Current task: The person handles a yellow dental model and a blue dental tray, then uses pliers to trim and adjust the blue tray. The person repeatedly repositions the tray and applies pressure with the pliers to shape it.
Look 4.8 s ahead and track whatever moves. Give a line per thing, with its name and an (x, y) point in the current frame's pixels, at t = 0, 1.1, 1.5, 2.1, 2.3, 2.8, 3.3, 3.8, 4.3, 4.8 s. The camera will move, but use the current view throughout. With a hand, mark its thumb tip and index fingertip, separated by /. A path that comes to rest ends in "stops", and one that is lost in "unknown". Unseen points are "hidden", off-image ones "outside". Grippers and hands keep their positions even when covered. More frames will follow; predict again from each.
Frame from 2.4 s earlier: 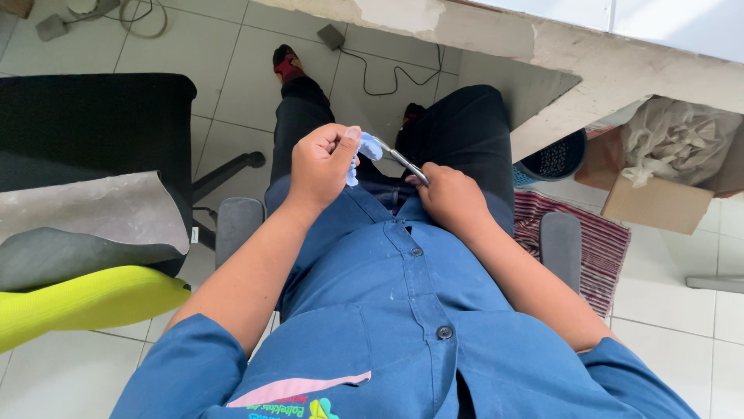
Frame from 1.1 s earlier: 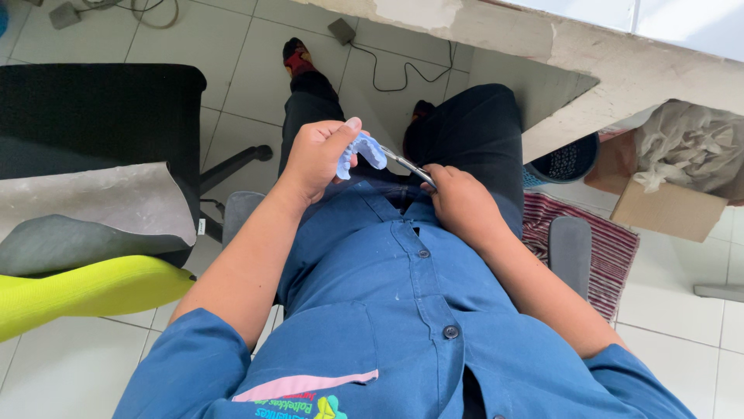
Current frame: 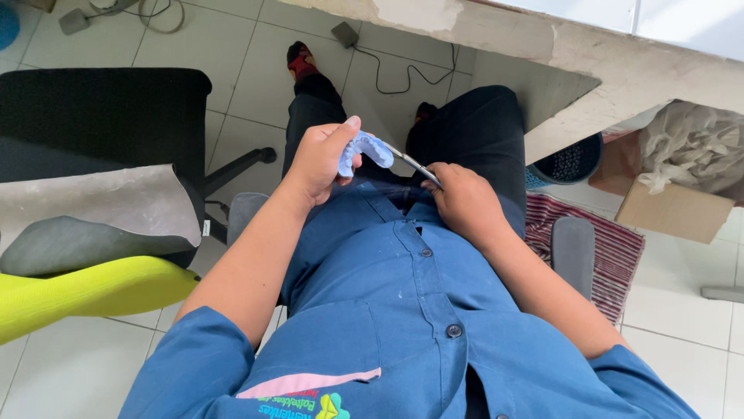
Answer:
blue horseshoe-shaped dental cast: (365, 148) (366, 120) (384, 109) (355, 106) (351, 122) (350, 126) (356, 135) (368, 149) (366, 149) (370, 143)
metal pliers: (413, 163) (458, 126) (448, 142) (480, 144) (495, 152) (529, 160) (429, 172) (430, 162) (431, 166) (433, 155)
left hand: (355, 115)/(373, 139) (369, 128)/(369, 114) (381, 125)/(381, 90) (350, 108)/(350, 83) (357, 124)/(350, 101) (353, 130)/(346, 94) (374, 140)/(354, 106) (387, 155)/(366, 126) (384, 151)/(363, 127) (381, 144)/(365, 122)
right hand: (424, 184)/(429, 173) (456, 135)/(454, 146) (454, 161)/(448, 159) (497, 165)/(463, 161) (526, 184)/(476, 174) (547, 179)/(521, 184) (452, 196)/(449, 168) (456, 192)/(451, 158) (445, 188)/(448, 171) (441, 175)/(451, 177)

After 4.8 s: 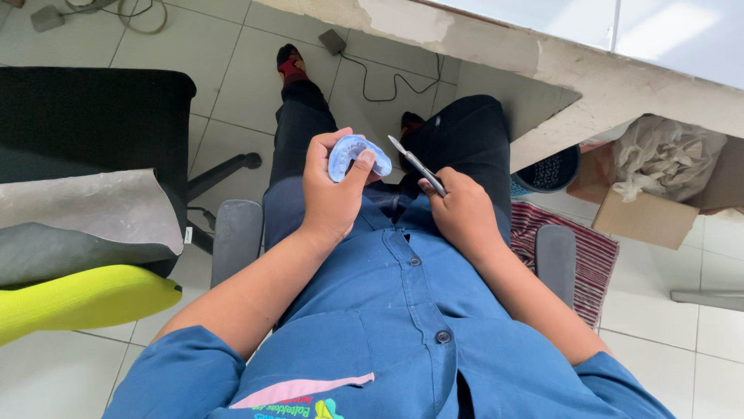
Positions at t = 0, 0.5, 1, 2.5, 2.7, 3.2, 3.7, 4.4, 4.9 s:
metal pliers: (417, 165) (434, 155) (415, 170) (406, 169) stops
left hand: (368, 154)/(353, 132) (356, 141)/(352, 121) (381, 163)/(368, 140) (383, 172)/(359, 148) (382, 173)/(358, 148) (382, 176)/(358, 153) (381, 174)/(357, 152) (378, 158)/(356, 144) (383, 164)/(356, 149)
right hand: (425, 185)/(435, 187) (433, 178)/(434, 181) (427, 187)/(429, 182) (415, 189)/(423, 179) (412, 192)/(420, 178) (412, 195)/(418, 183) (410, 195)/(414, 179) stops

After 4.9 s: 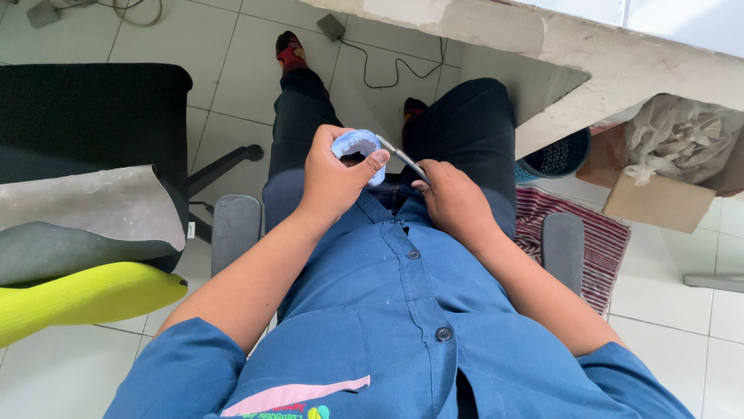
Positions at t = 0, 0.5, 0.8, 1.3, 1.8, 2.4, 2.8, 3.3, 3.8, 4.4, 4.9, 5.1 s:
metal pliers: (405, 158) (404, 157) (403, 156) (407, 163) (428, 136) (408, 160) (409, 156) (411, 163) (411, 164) (426, 139) (399, 155) (397, 155)
left hand: (384, 152)/(356, 137) (384, 149)/(356, 135) (384, 148)/(356, 135) (380, 141)/(353, 129) (377, 151)/(359, 120) (378, 172)/(361, 135) (378, 173)/(362, 134) (378, 183)/(367, 133) (378, 184)/(366, 132) (374, 158)/(366, 127) (371, 155)/(358, 131) (371, 156)/(357, 132)
right hand: (414, 183)/(420, 165) (415, 183)/(420, 163) (415, 184)/(419, 161) (412, 182)/(432, 176) (433, 168)/(439, 162) (434, 185)/(438, 172) (435, 184)/(439, 171) (429, 187)/(442, 170) (416, 179)/(420, 159) (426, 164)/(416, 155) (419, 186)/(411, 157) (420, 187)/(410, 157)

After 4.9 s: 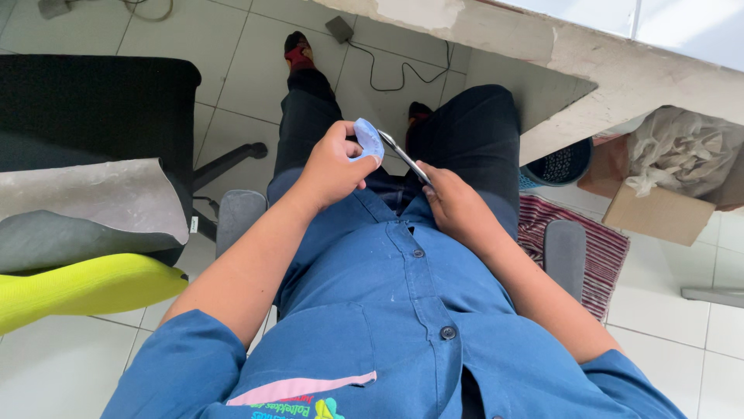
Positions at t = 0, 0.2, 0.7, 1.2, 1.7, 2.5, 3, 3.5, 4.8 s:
blue horseshoe-shaped dental cast: (369, 140) (367, 140) (367, 142) (374, 143) (380, 148) (377, 147) (377, 148) (380, 146) (383, 151)
metal pliers: (406, 158) (404, 158) (402, 160) (407, 158) (423, 149) (411, 156) (409, 154) (419, 151) (418, 150)
left hand: (378, 157)/(366, 133) (379, 158)/(365, 134) (383, 155)/(367, 136) (391, 158)/(373, 133) (388, 166)/(393, 124) (384, 166)/(370, 124) (384, 167)/(370, 121) (386, 162)/(383, 118) (385, 168)/(388, 128)
right hand: (425, 190)/(417, 161) (426, 191)/(417, 161) (434, 188)/(415, 159) (414, 179)/(421, 166) (427, 172)/(426, 154) (430, 183)/(421, 154) (423, 178)/(419, 161) (423, 170)/(423, 154) (426, 173)/(422, 153)

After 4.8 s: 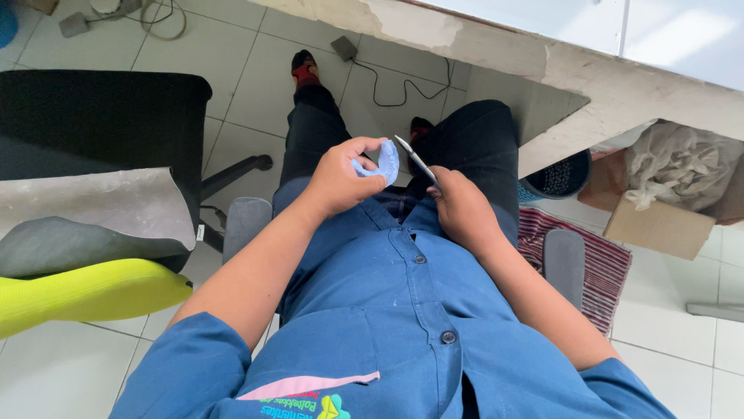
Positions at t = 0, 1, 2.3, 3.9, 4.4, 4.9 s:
blue horseshoe-shaped dental cast: (385, 163) (383, 158) (330, 177) outside outside outside
metal pliers: (418, 162) (452, 130) hidden outside stops
left hand: (387, 179)/(390, 141) (377, 131)/(386, 131) (307, 139)/(344, 156) outside outside outside
right hand: (427, 184)/(422, 165) (418, 140)/(423, 132) outside/(343, 383) outside outside outside

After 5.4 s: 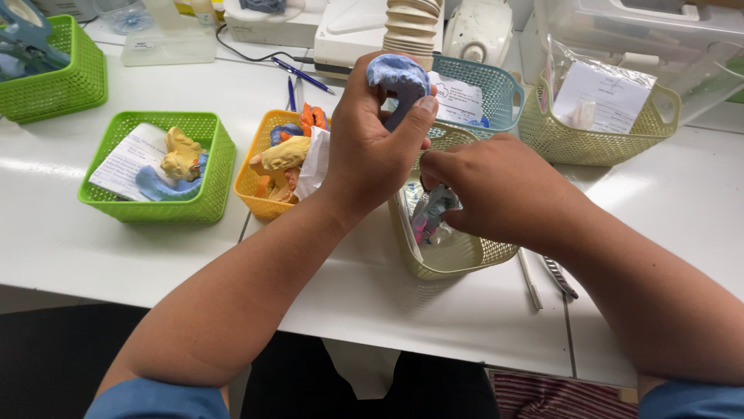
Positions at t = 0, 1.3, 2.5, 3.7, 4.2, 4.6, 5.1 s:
blue horseshoe-shaped dental cast: (399, 84) (438, 130) (419, 214) stops
green and pink dental impression tray: (432, 214) (498, 191) (482, 99) (452, 126) (459, 123) (471, 116) (475, 125)
left hand: (430, 101)/(414, 69) (454, 158)/(442, 107) (444, 121)/(475, 86) (440, 131)/(465, 132) (444, 127)/(451, 114) (445, 126)/(420, 81) (447, 135)/(433, 92)
right hand: (454, 219)/(430, 179) (543, 96)/(569, 74) (563, 33)/(603, 21) (511, 91)/(486, 88) (529, 90)/(499, 78) (547, 80)/(513, 69) (549, 67)/(522, 78)

